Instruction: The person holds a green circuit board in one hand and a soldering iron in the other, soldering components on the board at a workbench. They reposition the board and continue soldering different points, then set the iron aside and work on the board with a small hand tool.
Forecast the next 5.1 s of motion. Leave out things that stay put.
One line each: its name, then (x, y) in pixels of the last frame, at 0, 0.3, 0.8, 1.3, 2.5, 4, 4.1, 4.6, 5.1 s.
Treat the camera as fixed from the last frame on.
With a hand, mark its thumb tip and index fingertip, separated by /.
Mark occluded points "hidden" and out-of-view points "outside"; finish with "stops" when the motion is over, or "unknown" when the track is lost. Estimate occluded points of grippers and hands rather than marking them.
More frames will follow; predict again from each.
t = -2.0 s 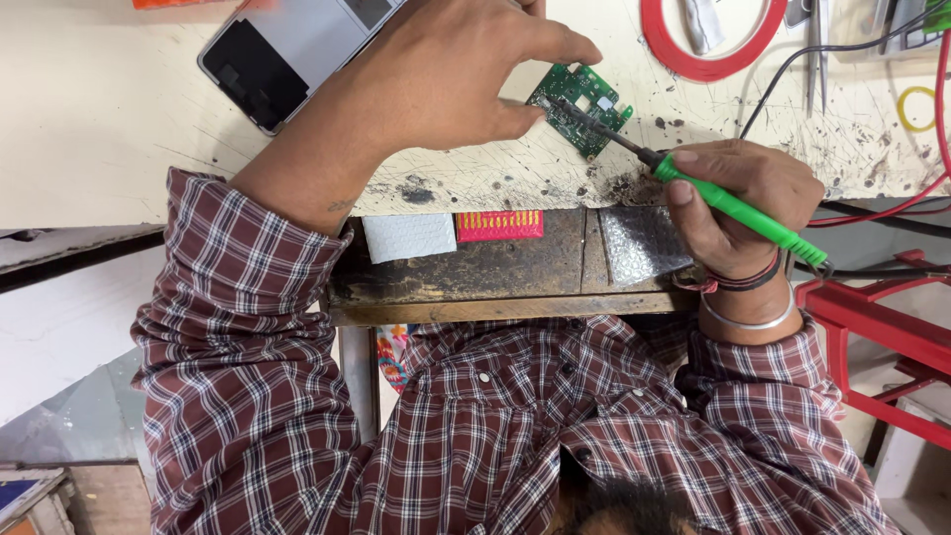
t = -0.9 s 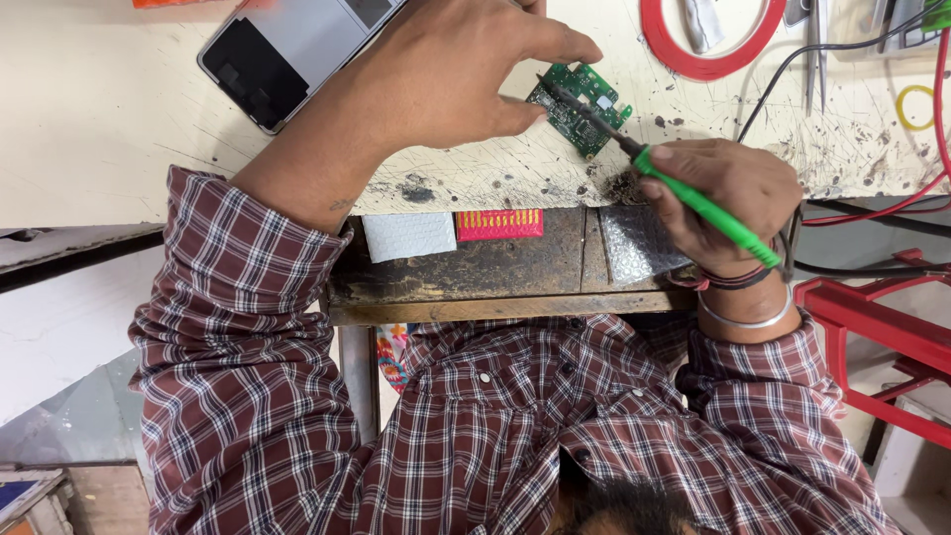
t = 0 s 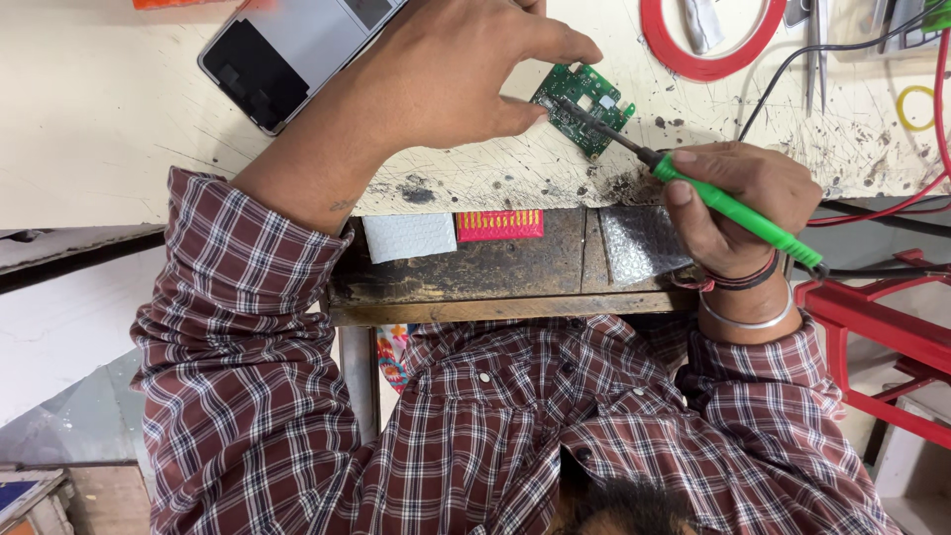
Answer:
green-handled soldering iron: (689, 181) (693, 181) (688, 178) (693, 177) (705, 182) (710, 177) stops
right hand: (673, 168)/(694, 160) (675, 169)/(697, 165) (668, 164)/(691, 157) (677, 168)/(698, 161) (693, 165)/(710, 157) (702, 161)/(715, 151) (694, 159)/(712, 150) (703, 164)/(716, 151) (696, 162)/(712, 153)

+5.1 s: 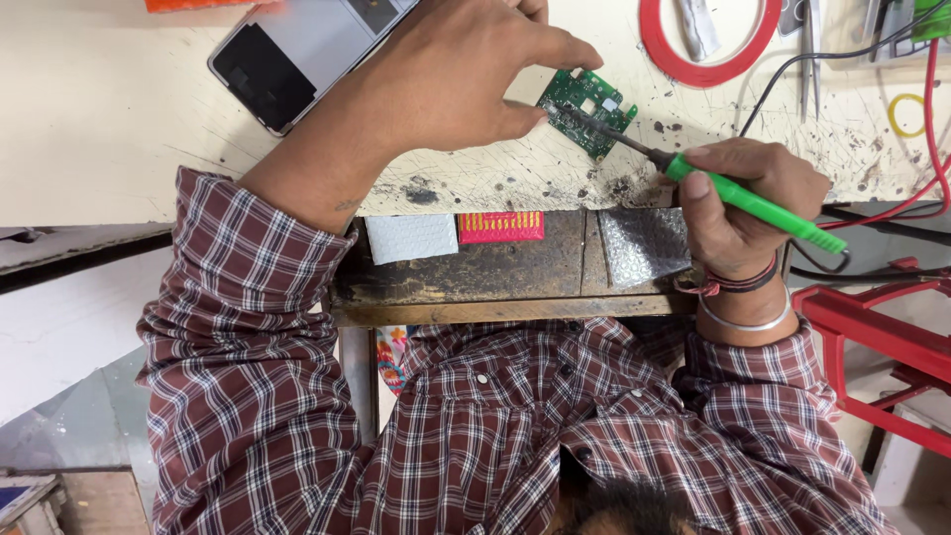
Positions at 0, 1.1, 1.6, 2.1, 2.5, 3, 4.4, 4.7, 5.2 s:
green circuit board: (585, 113) (587, 111) (588, 109) (586, 112) (587, 111) (587, 110) (596, 83) (602, 78) (595, 60)
green-handled soldering iron: (701, 180) (697, 172) (710, 175) (709, 176) (697, 171) (700, 171) (763, 142) (763, 136) (733, 156)
left hand: (535, 116)/(586, 52) (535, 112)/(586, 50) (536, 112)/(586, 50) (532, 114)/(584, 54) (536, 112)/(586, 51) (532, 112)/(584, 51) (547, 102)/(602, 16) (556, 102)/(603, 6) (548, 103)/(587, 15)
right hand: (693, 169)/(709, 161) (686, 162)/(704, 155) (693, 158)/(709, 147) (699, 162)/(712, 154) (691, 160)/(705, 153) (693, 159)/(707, 152) (789, 134)/(786, 119) (789, 121)/(784, 112) (732, 138)/(732, 128)

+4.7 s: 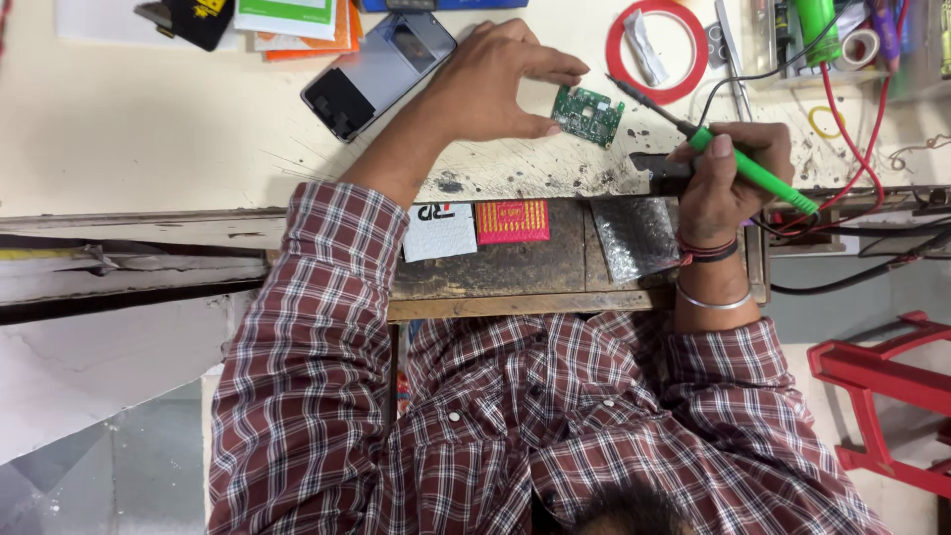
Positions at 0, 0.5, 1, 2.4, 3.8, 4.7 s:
green circuit board: (587, 114) (580, 101) (571, 99) (583, 115) stops
green-handled soldering iron: (713, 146) (692, 160) (676, 162) (719, 184) (687, 202) (688, 203)
left hand: (554, 134)/(582, 65) (548, 135)/(571, 70) (552, 147)/(578, 81) (566, 152)/(543, 108) (571, 151)/(568, 108) (569, 153)/(566, 110)
right hand: (729, 130)/(726, 129) (688, 145)/(689, 141) (676, 151)/(680, 146) (716, 176)/(728, 166) (689, 195)/(697, 188) (687, 197)/(695, 190)

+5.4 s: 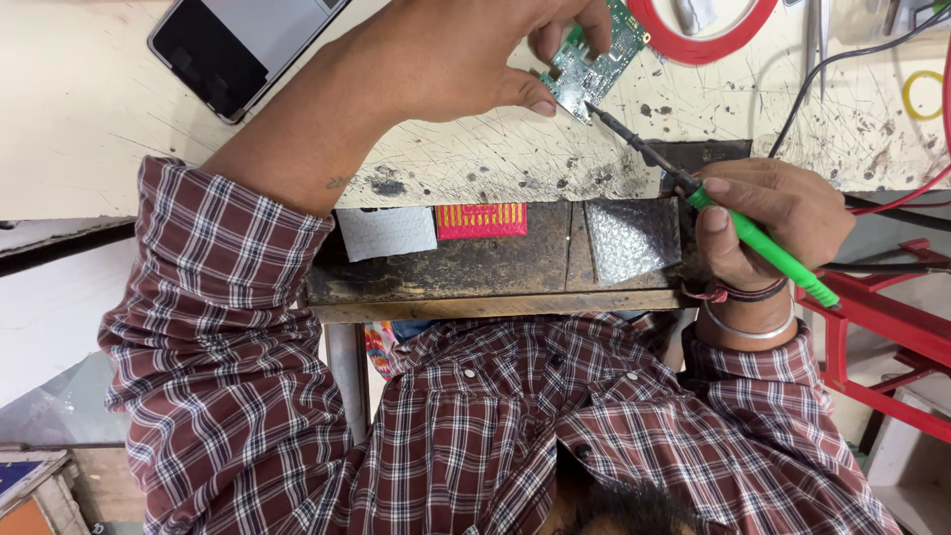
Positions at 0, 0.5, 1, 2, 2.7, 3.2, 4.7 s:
left hand: (551, 108)/(592, 40) (556, 105)/(620, 18) stops

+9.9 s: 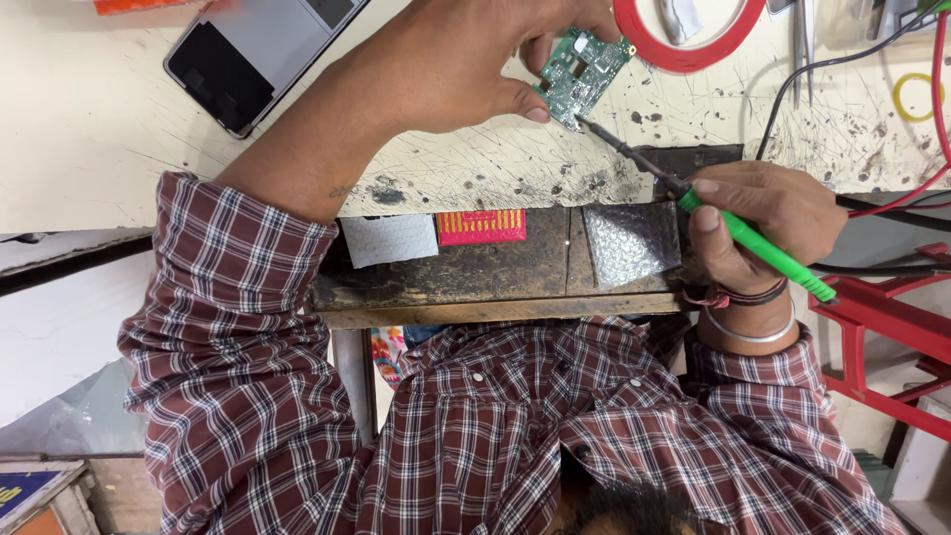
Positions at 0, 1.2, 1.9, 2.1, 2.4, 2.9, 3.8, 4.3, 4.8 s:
green circuit board: (581, 74) (582, 74) (582, 73) (581, 74) (583, 74) (582, 75) (581, 73) (581, 72) (577, 51)
green-handled soldering iron: (704, 210) (701, 206) (704, 202) (705, 202) (708, 201) (711, 203) (702, 208) (703, 206) (708, 176)
left hand: (550, 120)/(608, 28) (549, 118)/(611, 29) (548, 117)/(609, 29) (550, 119)/(613, 25) (552, 118)/(614, 32) (551, 118)/(611, 33) (551, 117)/(608, 35) (546, 124)/(602, 36) (552, 95)/(623, 6)
right hand: (701, 193)/(713, 183) (700, 194)/(710, 185) (705, 186)/(718, 177) (705, 187)/(715, 181) (707, 187)/(721, 182) (709, 190)/(724, 182) (704, 192)/(717, 182) (703, 189)/(712, 182) (701, 161)/(714, 156)

